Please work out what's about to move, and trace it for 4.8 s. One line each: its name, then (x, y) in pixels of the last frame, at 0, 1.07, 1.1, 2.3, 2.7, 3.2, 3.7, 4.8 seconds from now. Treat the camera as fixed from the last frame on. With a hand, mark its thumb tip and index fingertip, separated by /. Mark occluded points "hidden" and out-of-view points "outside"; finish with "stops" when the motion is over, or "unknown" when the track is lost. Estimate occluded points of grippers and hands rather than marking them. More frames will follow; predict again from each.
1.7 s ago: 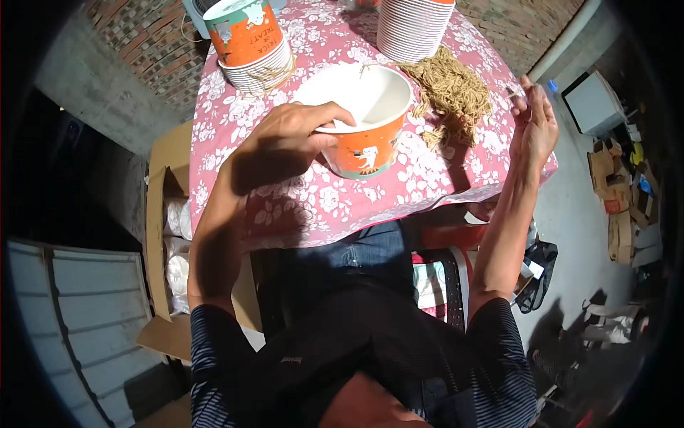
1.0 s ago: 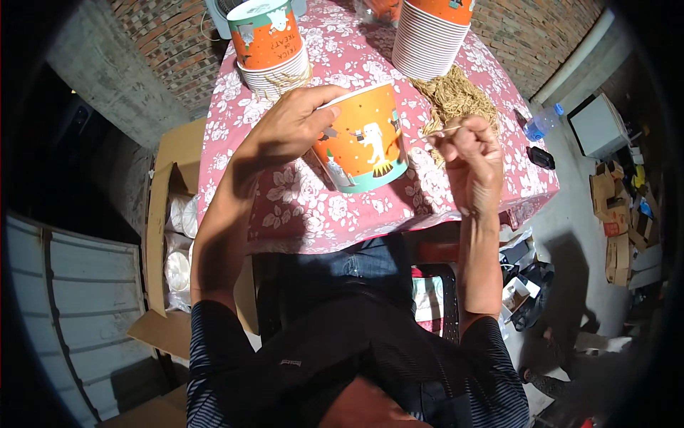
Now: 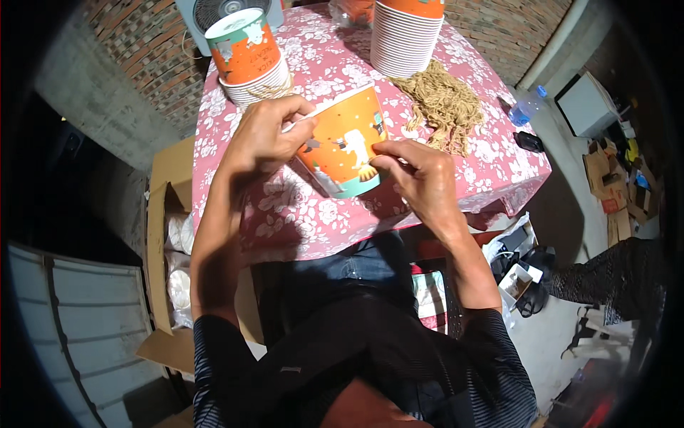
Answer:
orange Halloween paper bucket: (343, 141) (360, 131) (359, 131) (360, 144) (348, 134) (352, 131) (351, 131) (340, 140)
piece of tan twine: (370, 162) (367, 148) (366, 148) (378, 125) (369, 151) (368, 166) (377, 163) hidden
left hand: (311, 119)/(315, 113) (334, 140)/(347, 124) (335, 139)/(348, 123) (355, 142)/(347, 129) (356, 159)/(348, 124) (366, 167)/(366, 130) (375, 153)/(375, 149) (354, 135)/(353, 139)
right hand: (379, 159)/(382, 147) (377, 153)/(376, 152) (378, 151)/(378, 149) (388, 132)/(392, 131) (380, 159)/(382, 160) (380, 162)/(383, 165) (387, 163)/(389, 167) (373, 159)/(371, 154)

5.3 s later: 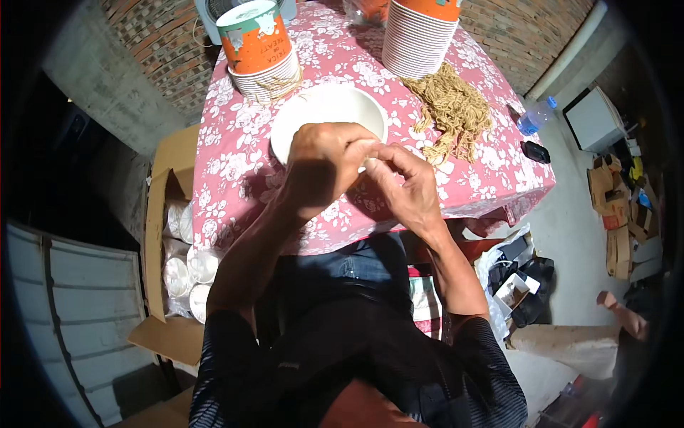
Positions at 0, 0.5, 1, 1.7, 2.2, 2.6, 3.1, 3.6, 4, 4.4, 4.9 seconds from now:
orange Halloween paper bucket: (329, 128) (356, 135) (369, 143) (364, 136) (366, 136) (368, 137) (367, 137) (367, 140) (369, 140) (373, 143) (374, 144)
piece of tan twine: (366, 160) (378, 104) (385, 106) (400, 132) (396, 128) (394, 150) (399, 160) (407, 161) (412, 162) (404, 165) (405, 172)
left hand: (376, 147)/(374, 145) (385, 162)/(380, 164) (393, 161)/(385, 167) (391, 145)/(382, 154) (396, 145)/(383, 159) (400, 145)/(382, 162) (396, 148)/(397, 135) (399, 170)/(403, 148) (404, 164)/(400, 152) (395, 161)/(396, 151) (396, 156)/(398, 150)
right hand: (373, 165)/(371, 154) (427, 114)/(419, 103) (410, 119)/(414, 117) (416, 153)/(423, 144) (400, 161)/(409, 149) (404, 160)/(408, 148) (409, 166)/(416, 162) (413, 169)/(420, 167) (416, 164)/(414, 155) (418, 166)/(414, 161) (424, 184)/(430, 179)

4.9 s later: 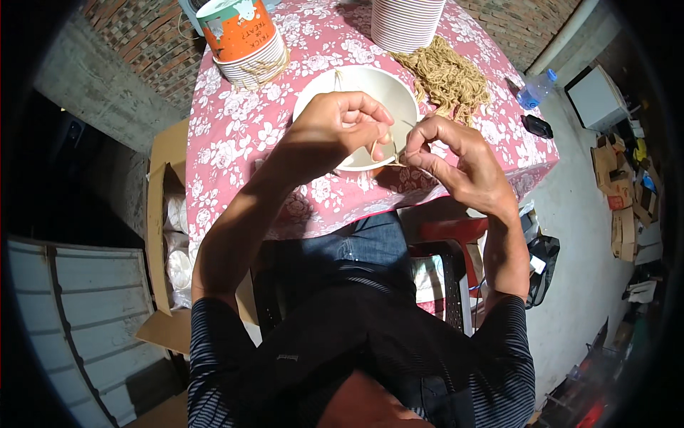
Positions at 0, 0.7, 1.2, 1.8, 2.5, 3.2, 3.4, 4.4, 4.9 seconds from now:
orange Halloween paper bucket: (357, 120) (364, 123) (369, 128) (367, 114) (354, 120) stops
piece of tan twine: (392, 148) (383, 147) (389, 134) (396, 135) (388, 126) (389, 136) (397, 139) (389, 133) (394, 146)
left hand: (382, 131)/(385, 125) (379, 114)/(381, 108) (372, 115)/(377, 114) (396, 139)/(396, 144) (385, 128)/(383, 132) (388, 142)/(387, 123) (396, 146)/(392, 132) (384, 135)/(377, 121) (390, 137)/(384, 127)
right hand: (413, 160)/(419, 154) (417, 153)/(407, 126) (410, 170)/(402, 163) (417, 135)/(408, 122) (393, 144)/(392, 138) (391, 146)/(398, 152) (398, 136)/(402, 155) (397, 143)/(395, 145) (401, 140)/(396, 146)

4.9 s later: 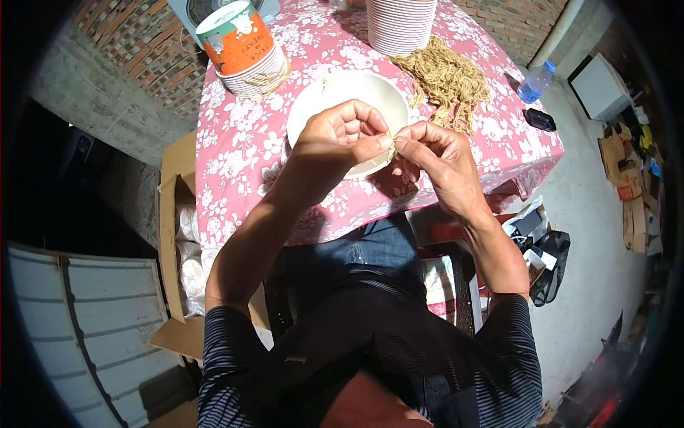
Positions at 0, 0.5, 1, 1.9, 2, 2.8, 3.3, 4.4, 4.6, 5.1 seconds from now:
piece of tan twine: (392, 148) (391, 150) (395, 153) (391, 151) (393, 151) (400, 143) (406, 140) (397, 122) (405, 122) (382, 125)
left hand: (387, 140)/(381, 130) (390, 146)/(385, 135) (391, 139)/(386, 130) (384, 148)/(384, 154) (389, 142)/(390, 151) (391, 136)/(390, 141) (389, 148)/(396, 142) (392, 140)/(386, 144) (392, 132)/(391, 134) (372, 129)/(375, 144)
right hand: (399, 142)/(394, 148) (398, 148)/(396, 156) (405, 147)/(399, 154) (399, 152)/(403, 148) (402, 151)/(404, 146) (411, 142)/(413, 143) (418, 125)/(411, 134) (423, 112)/(429, 111) (420, 112)/(421, 112) (385, 131)/(377, 120)

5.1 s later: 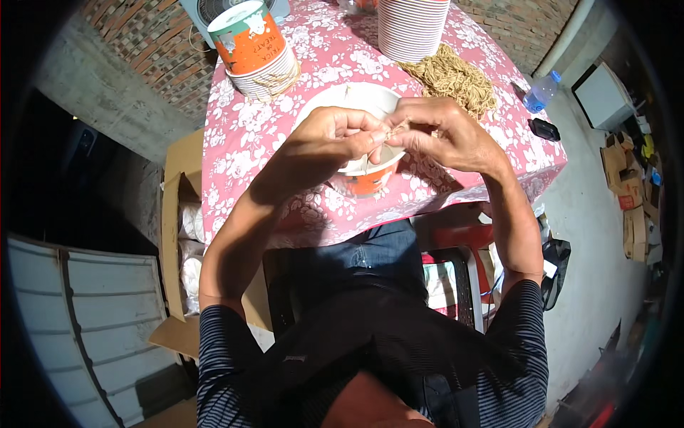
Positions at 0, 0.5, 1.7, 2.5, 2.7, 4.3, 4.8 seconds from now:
orange Halloween paper bucket: (353, 137) (381, 141) (323, 136) (250, 36) stops
piece of tan twine: (391, 131) (422, 104) (344, 90) (268, 86) (268, 86) hidden hidden
orange Halloween paper bucket: hidden hidden outside outside outside outside (334, 105)
left hand: (384, 134)/(386, 149) (365, 155)/(358, 156) (274, 89)/(282, 71) (243, 15)/(242, 17) (238, 21)/(238, 18) outside (328, 105)/(327, 92)
right hand: (396, 137)/(388, 126) (453, 75)/(441, 80) (381, 201)/(380, 124) (280, 13)/(293, 29) (338, 4)/outside outside (375, 77)/(367, 57)

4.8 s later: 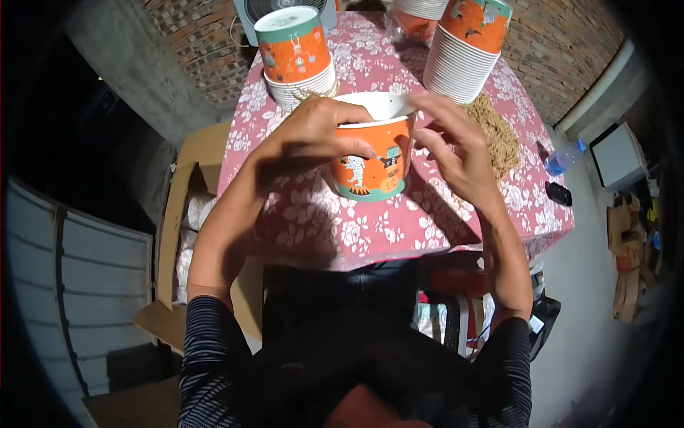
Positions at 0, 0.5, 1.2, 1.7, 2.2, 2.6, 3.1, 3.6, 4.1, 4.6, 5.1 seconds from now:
orange Halloween paper bucket: (371, 147) (362, 176) (373, 174) (370, 173) (359, 147) stops
piece of tan twine: hidden hidden hidden hidden hidden (506, 179) (511, 160) (521, 158) (530, 172) (490, 195) (487, 198)
left hand: (367, 149)/(367, 133) (362, 169)/(359, 162) (353, 159)/(357, 156) (356, 166)/(353, 161) (371, 189)/(372, 173) (388, 230)/(393, 228) (396, 238)/(400, 235) (388, 242)/(393, 241) (455, 237)/(457, 227) (493, 195)/(483, 207) (467, 189)/(468, 191)
right hand: (418, 131)/(415, 107) (390, 160)/(397, 158) (390, 160)/(400, 154) (415, 173)/(423, 146) (504, 200)/(504, 197) (515, 182)/(515, 180) (516, 158)/(513, 169) (529, 156)/(527, 163) (553, 171)/(545, 173) (496, 183)/(488, 187) (499, 186)/(495, 192)

